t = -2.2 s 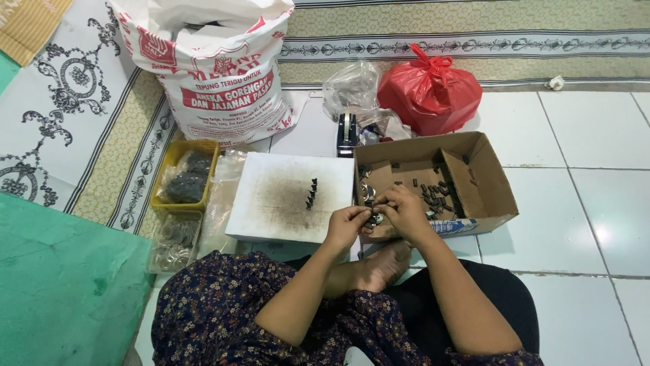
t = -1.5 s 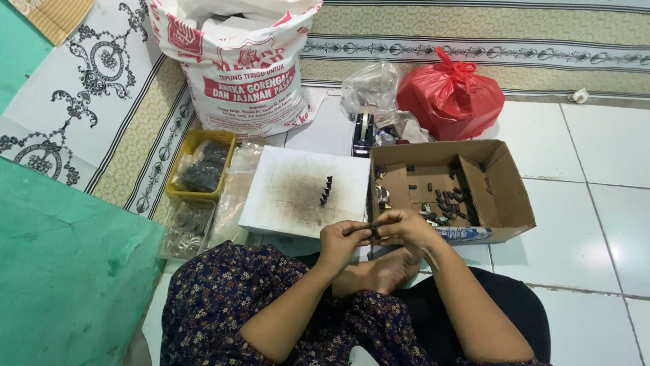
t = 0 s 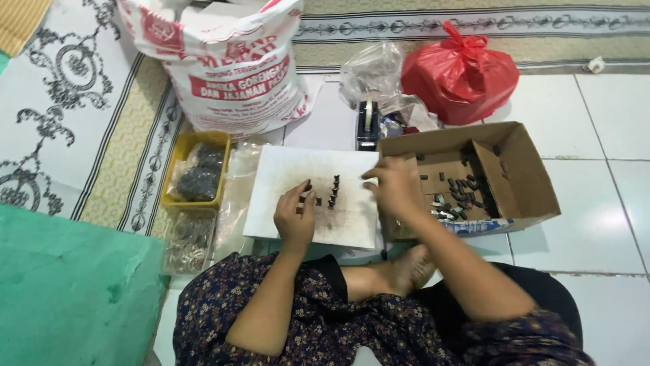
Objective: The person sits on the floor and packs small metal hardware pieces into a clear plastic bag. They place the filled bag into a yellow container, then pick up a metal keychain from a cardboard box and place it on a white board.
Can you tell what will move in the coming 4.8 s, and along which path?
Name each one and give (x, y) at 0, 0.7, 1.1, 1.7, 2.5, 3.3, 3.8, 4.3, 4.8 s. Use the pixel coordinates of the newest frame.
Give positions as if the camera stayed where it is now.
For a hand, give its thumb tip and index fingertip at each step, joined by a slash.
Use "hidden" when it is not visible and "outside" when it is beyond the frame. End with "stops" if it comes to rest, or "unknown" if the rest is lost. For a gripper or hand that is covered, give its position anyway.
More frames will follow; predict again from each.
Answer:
small black hardware piece: hidden hidden hidden hidden (424, 188) (408, 204) (397, 217) (384, 230) (327, 192)
left hand: (311, 192)/(307, 182) (399, 220)/(399, 202) (411, 206)/(402, 191) (399, 192)/(400, 193) (422, 193)/(421, 187) (408, 212)/(407, 204) (394, 225)/(395, 217) (380, 234)/(380, 229) (321, 197)/(324, 192)
right hand: (368, 185)/(366, 180) (463, 209)/(463, 209) (456, 215)/(456, 209) (446, 190)/(441, 182) (429, 190)/(430, 187) (417, 205)/(417, 198) (402, 223)/(404, 215) (385, 236)/(387, 230) (332, 194)/(333, 186)

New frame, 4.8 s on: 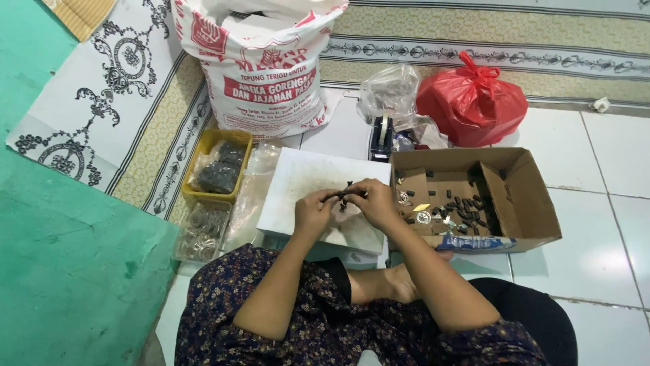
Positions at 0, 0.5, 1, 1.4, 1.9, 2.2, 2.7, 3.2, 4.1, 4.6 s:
small black hardware piece: (340, 193) (327, 193) (330, 195) stops
small black hardware piece: hidden hidden hidden hidden hidden hidden (423, 201) (422, 209) (414, 222) (404, 222)
left hand: (335, 197)/(338, 192) (322, 191)/(323, 180) (360, 193)/(361, 184) (409, 216)/(409, 218) (402, 220)/(402, 226) (407, 223)/(408, 219) (429, 206)/(422, 199) (432, 222)/(421, 208) (408, 227)/(407, 219) (400, 225)/(402, 221)
right hand: (345, 195)/(346, 188) (335, 194)/(334, 194) (427, 190)/(426, 183) (442, 213)/(446, 212) (415, 216)/(417, 216) (426, 213)/(425, 214) (428, 205)/(426, 203) (427, 210)/(429, 206) (425, 213)/(425, 208) (410, 225)/(411, 219)

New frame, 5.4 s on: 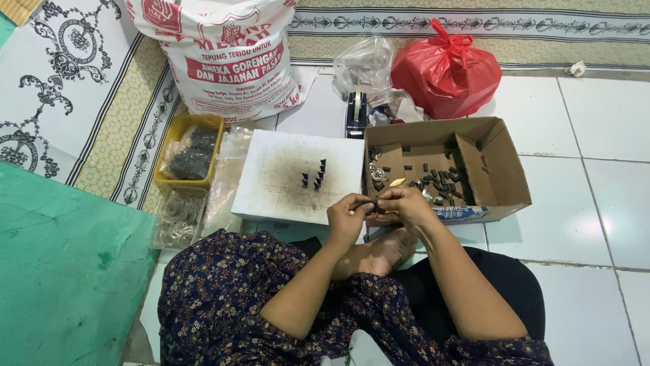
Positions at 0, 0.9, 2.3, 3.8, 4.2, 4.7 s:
small black hardware piece: (375, 204) (298, 169) stops
left hand: (369, 203)/(370, 199) (291, 161)/(292, 153) (381, 174)/(384, 166) (373, 180)/(382, 176) (375, 184)/(381, 178) (381, 175)/(379, 169)
right hand: (373, 205)/(375, 202) (306, 169)/(305, 168) (389, 170)/(389, 168) (376, 192)/(379, 188) (389, 179)/(390, 180) (389, 171)/(391, 168)

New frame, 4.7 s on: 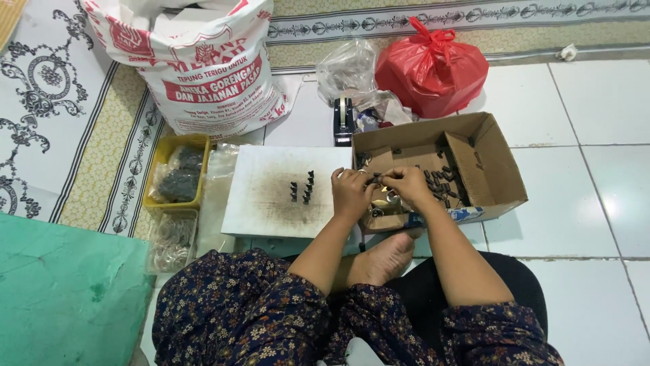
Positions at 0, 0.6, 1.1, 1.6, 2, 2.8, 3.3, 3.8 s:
small black hardware piece: (377, 178) (370, 187) (355, 205) (354, 214) (319, 189) (302, 187) (292, 186) (292, 186)
left hand: (373, 184)/(371, 178) (365, 197)/(364, 190) (352, 213)/(349, 205) (352, 219)/(350, 213) (312, 194)/(312, 190) (305, 176)/(304, 166) (402, 192)/(405, 189) (396, 191)/(401, 192)
right hand: (381, 180)/(383, 176) (376, 187)/(377, 184) (355, 208)/(357, 204) (354, 221)/(354, 216) (321, 194)/(321, 191) (341, 163)/(336, 155) (424, 187)/(425, 188) (418, 190)/(413, 194)

